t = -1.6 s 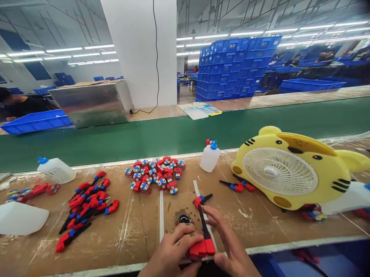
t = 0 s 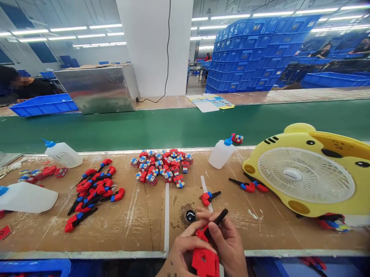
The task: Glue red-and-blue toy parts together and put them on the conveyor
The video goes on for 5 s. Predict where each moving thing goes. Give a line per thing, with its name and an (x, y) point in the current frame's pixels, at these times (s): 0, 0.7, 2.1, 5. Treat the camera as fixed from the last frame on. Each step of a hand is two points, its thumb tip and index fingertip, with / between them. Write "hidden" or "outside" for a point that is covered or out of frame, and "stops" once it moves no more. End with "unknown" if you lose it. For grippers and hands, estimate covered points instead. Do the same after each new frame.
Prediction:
red-and-blue toy body: (205, 263) (179, 257) (178, 233) (181, 140)
red toy arm with black barrel: (207, 230) (209, 225) (202, 220) (184, 139)
left hand: outside/(219, 257) outside/(186, 249) (174, 243)/(175, 222) (185, 139)/(183, 136)
right hand: (211, 220)/(207, 219) (209, 236)/(202, 219) (199, 227)/(192, 213) (219, 153)/(224, 149)

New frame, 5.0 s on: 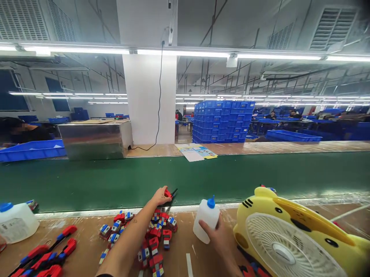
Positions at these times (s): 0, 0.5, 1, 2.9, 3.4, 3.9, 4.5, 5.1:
white glue bottle with blue nozzle: (206, 221) outside outside (209, 225) (208, 220) stops
red-and-blue toy body: (166, 195) (233, 192) stops
red toy arm with black barrel: (170, 194) (210, 192) stops
red-and-blue toy body: hidden hidden hidden (154, 269) (154, 269) (156, 261) outside outside
left hand: (170, 194)/(169, 190) (131, 246)/(138, 234) outside outside outside outside outside outside
right hand: (202, 219)/(208, 211) outside/(223, 272) outside (203, 222)/(207, 218) (208, 240)/(204, 235) (152, 270)/(153, 262) outside outside

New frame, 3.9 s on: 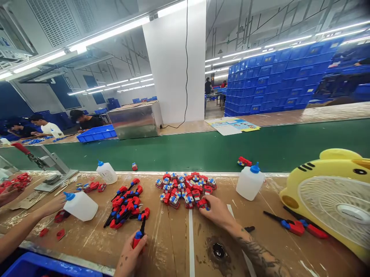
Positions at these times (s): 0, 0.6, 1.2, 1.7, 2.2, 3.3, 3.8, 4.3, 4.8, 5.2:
red toy arm with black barrel: (138, 238) (207, 255) (219, 257) (219, 256) (214, 236) (202, 192) (203, 158) (206, 162) stops
red-and-blue toy body: (203, 204) (249, 241) (275, 269) (274, 267) (246, 259) (204, 204) (199, 164) (211, 167) stops
red toy arm with black barrel: (143, 214) (143, 214) (143, 214) (143, 214) (143, 214) (143, 214) (143, 214) (143, 214) (143, 214) (149, 220)
red-and-blue toy body: (135, 166) (135, 166) (135, 166) (135, 166) (135, 166) (135, 166) (135, 166) (135, 166) (170, 165) (194, 189)
left hand: (147, 233)/(145, 239) (205, 266)/(211, 249) (213, 256)/(224, 264) (214, 258)/(228, 268) (214, 248)/(213, 230) (215, 208)/(202, 186) (207, 162)/(205, 160) (189, 167)/(187, 164) (117, 234)/(121, 227) (146, 227)/(151, 219)
right hand: (201, 209)/(201, 205) (264, 257)/(250, 229) outside/(269, 251) outside/(269, 250) (249, 273)/(245, 245) (218, 230)/(223, 209) unknown

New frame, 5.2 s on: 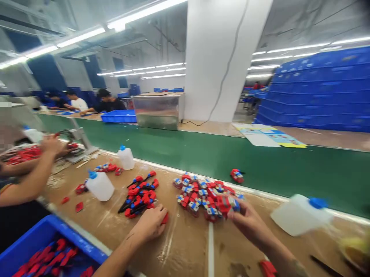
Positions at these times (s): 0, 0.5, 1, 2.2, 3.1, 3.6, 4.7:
red toy arm with black barrel: (164, 218) (179, 239) (205, 245) (256, 271) (243, 219) (244, 212) (243, 168)
red-and-blue toy body: (228, 204) outside outside outside (260, 235) (240, 217) (250, 173)
red-and-blue toy body: hidden hidden hidden hidden (268, 204) (246, 199) hidden
left hand: (162, 225)/(167, 218) (176, 241)/(180, 233) (199, 251)/(209, 249) outside/(249, 261) (254, 242)/(230, 211) (218, 209)/(229, 209) (195, 177)/(193, 171)
right hand: (223, 209)/(216, 195) outside/(280, 267) outside outside (249, 251)/(252, 226) (237, 212)/(234, 203) unknown

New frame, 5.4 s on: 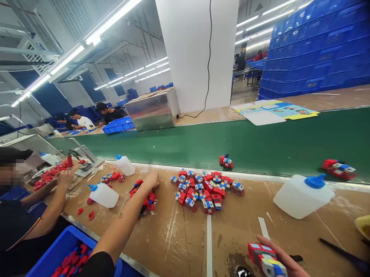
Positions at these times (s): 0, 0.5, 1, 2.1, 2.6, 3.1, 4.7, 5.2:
red-and-blue toy body: hidden (298, 274) (290, 267) (268, 267) (244, 236) (221, 179) (244, 162) (244, 162)
red toy arm with black barrel: (155, 183) (176, 205) (207, 246) (243, 245) (231, 217) (227, 176) (240, 158) (240, 158)
red toy arm with black barrel: hidden (154, 175) (154, 175) (154, 175) (154, 175) (154, 175) (152, 174) (166, 188)
left hand: (161, 180)/(160, 177) (175, 205)/(177, 200) (194, 248)/(210, 245) (236, 266)/(235, 244) (243, 251)/(223, 214) (209, 172)/(219, 174) (156, 176)/(155, 173) (164, 190)/(168, 189)

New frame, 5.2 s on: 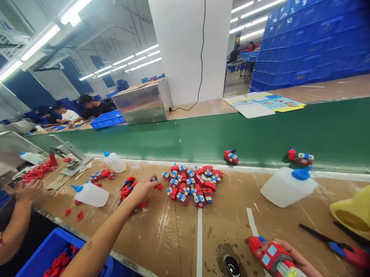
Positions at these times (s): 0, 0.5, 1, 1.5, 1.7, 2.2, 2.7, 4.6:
red-and-blue toy body: hidden hidden (271, 266) (276, 263) (280, 270) (273, 271) (249, 264) (226, 158)
red toy arm with black barrel: (157, 185) (163, 217) (171, 225) (228, 273) (229, 273) (230, 270) (228, 247) (225, 152)
left hand: (156, 187)/(160, 186) (158, 211)/(162, 209) (172, 231)/(174, 222) outside outside (220, 275)/outside (230, 260)/(228, 237) (217, 158)/(214, 153)

